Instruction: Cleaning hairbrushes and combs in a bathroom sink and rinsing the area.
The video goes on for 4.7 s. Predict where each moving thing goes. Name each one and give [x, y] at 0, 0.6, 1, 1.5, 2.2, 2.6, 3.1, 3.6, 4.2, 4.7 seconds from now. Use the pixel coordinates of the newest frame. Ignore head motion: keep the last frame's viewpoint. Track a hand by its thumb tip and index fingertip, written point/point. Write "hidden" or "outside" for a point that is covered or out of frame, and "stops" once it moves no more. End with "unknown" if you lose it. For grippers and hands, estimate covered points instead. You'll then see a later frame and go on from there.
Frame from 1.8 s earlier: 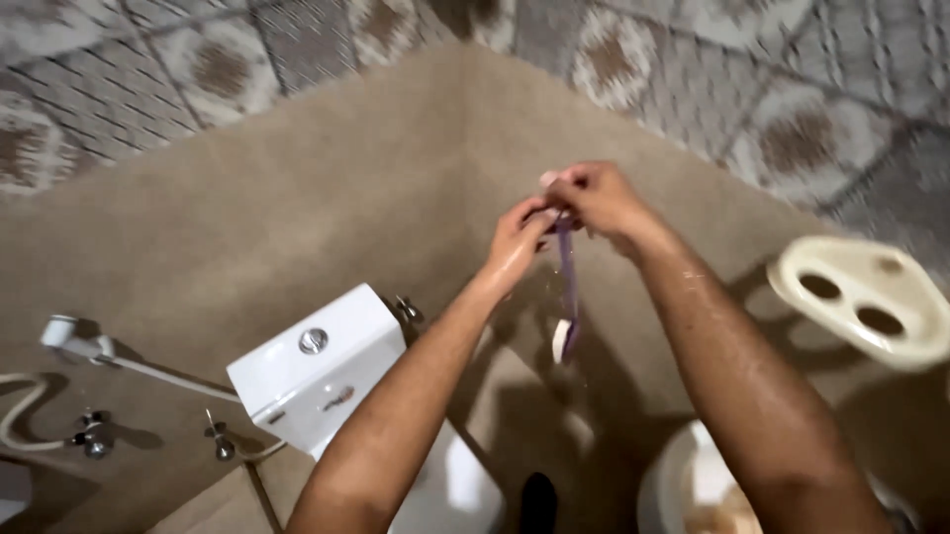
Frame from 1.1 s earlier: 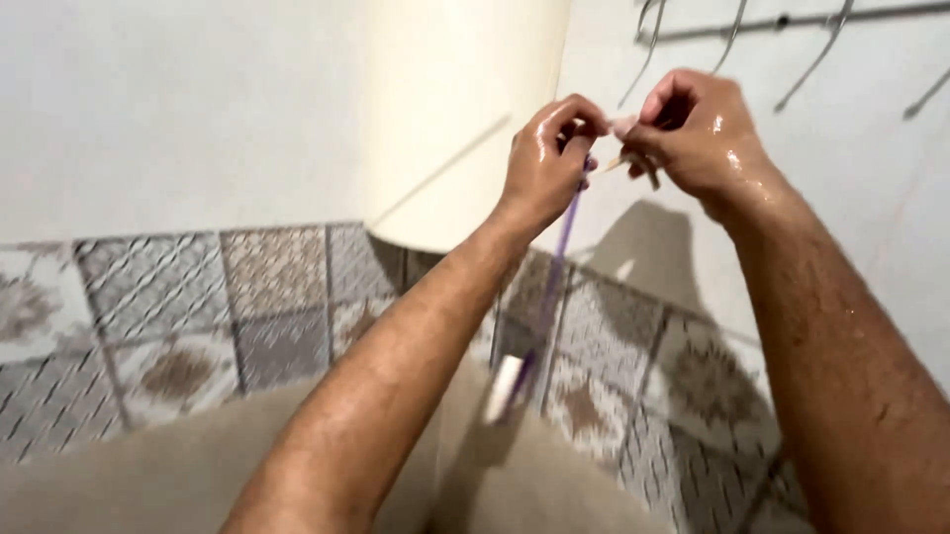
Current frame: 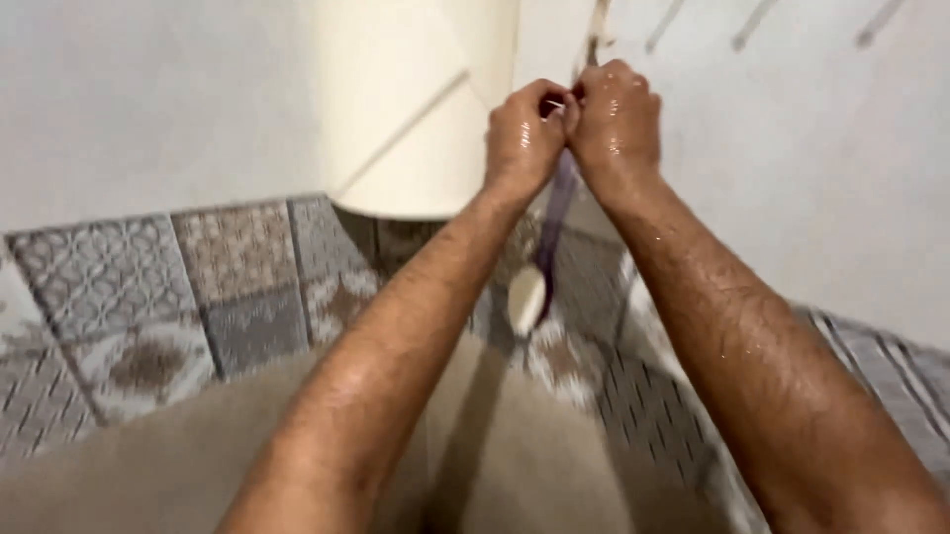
purple long-handled brush: [551, 230] [379, 131] hidden hidden hidden hidden hidden hidden hidden hidden
left hand: [571, 102]/[569, 93] [481, 312]/[475, 305] [554, 508]/[549, 491] outside/[605, 505] outside/[652, 505] [655, 526]/[639, 526] [644, 516]/[630, 524] [600, 530]/outside outside outside
right hand: [570, 97]/[581, 95] [493, 312]/[495, 302] [608, 518]/[605, 523] outside/[637, 531] outside outside [672, 532]/[647, 526] outside outside outside

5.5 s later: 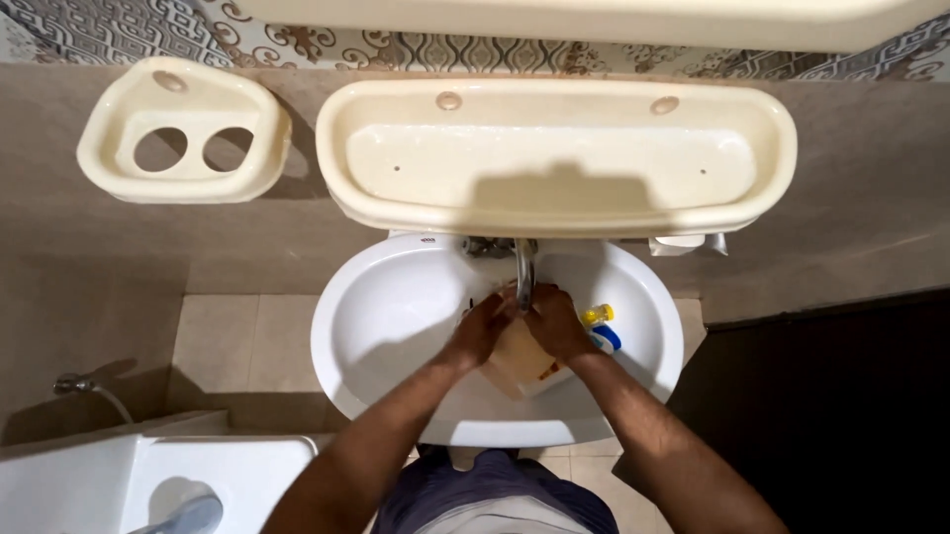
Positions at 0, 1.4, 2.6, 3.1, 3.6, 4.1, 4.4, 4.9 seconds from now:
peach plastic mug: [521, 350] [508, 318] [514, 323] [515, 324] [516, 324] [520, 323] stops
left hand: [511, 313]/[510, 306] [496, 358]/[502, 354] [482, 328]/[474, 300] [485, 334]/[474, 305] [484, 334]/[475, 305] [488, 333]/[478, 305] stops
right hand: [509, 305]/[508, 294] [542, 273]/[542, 271] [545, 311]/[547, 308] [546, 309]/[549, 304] [546, 308]/[551, 302] [549, 306]/[555, 300] [551, 305]/[556, 299] [555, 301]/[559, 293]

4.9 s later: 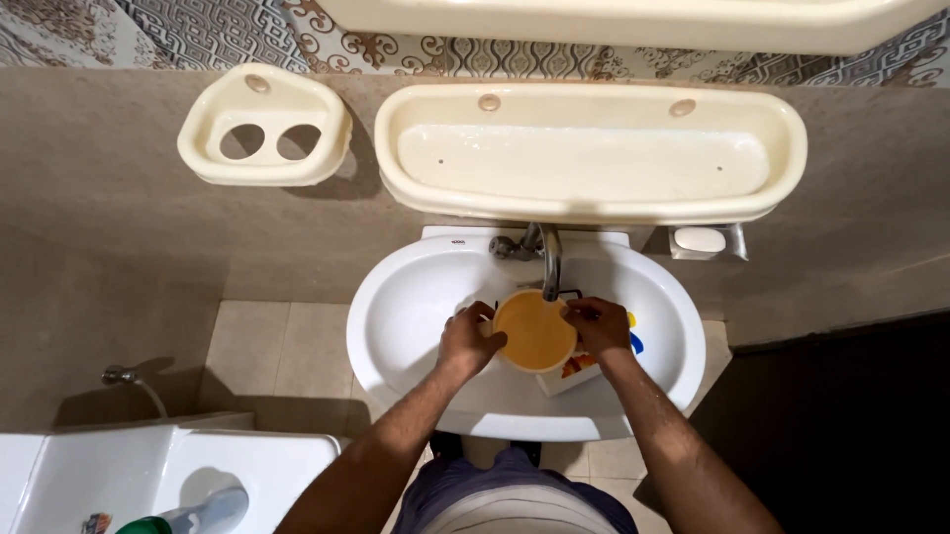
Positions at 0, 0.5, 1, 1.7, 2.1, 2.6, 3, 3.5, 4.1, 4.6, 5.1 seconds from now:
peach plastic mug: [534, 332] [534, 334] [536, 334] [531, 332] [533, 333] [529, 329] [524, 337] [504, 343] [464, 328] [344, 288] [264, 153]
left hand: [504, 341]/[492, 317] [503, 337]/[495, 315] [503, 331]/[497, 313] [498, 326]/[493, 310] [498, 330]/[491, 311] [495, 327]/[488, 310] [489, 335]/[482, 317] [467, 346]/[461, 329] [422, 334]/[414, 320] [279, 274]/[268, 242] [194, 80]/[204, 71]
right hand: [564, 313]/[568, 305] [569, 313]/[568, 306] [569, 308]/[569, 300] [566, 309]/[565, 299] [565, 308]/[564, 298] [560, 301]/[559, 293] [539, 305]/[539, 304] [545, 267]/[543, 229] [551, 249]/[555, 228] [524, 304]/[542, 308] [402, 214]/[424, 123]

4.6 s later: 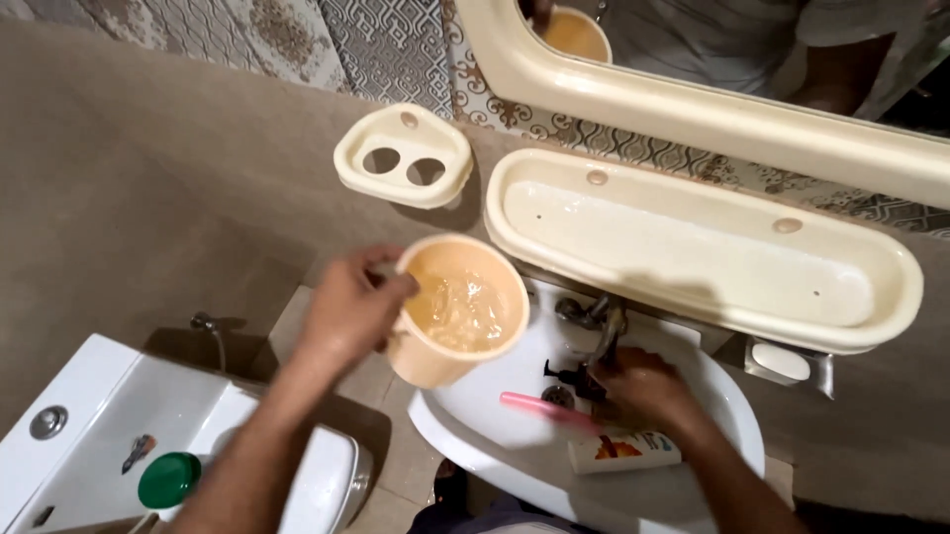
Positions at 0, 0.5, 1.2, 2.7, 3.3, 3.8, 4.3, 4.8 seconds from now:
peach plastic mug: [454, 311] [440, 197] [425, 189] [526, 198] [671, 213] [737, 222] [750, 231] [755, 233]
left hand: [414, 286]/[408, 259] [418, 141]/[420, 134] [423, 111]/[419, 111] [559, 114]/[554, 114] [745, 114]/[717, 132] [829, 135]/[810, 145] [848, 124]/[829, 132] [864, 128]/[845, 134]
right hand: [589, 375]/[605, 385] [514, 266]/[552, 200] [484, 255]/[511, 180] [616, 245]/[634, 225] [748, 248]/[754, 233] [754, 265]/[759, 235] [739, 301]/[773, 268] [762, 284]/[769, 252]

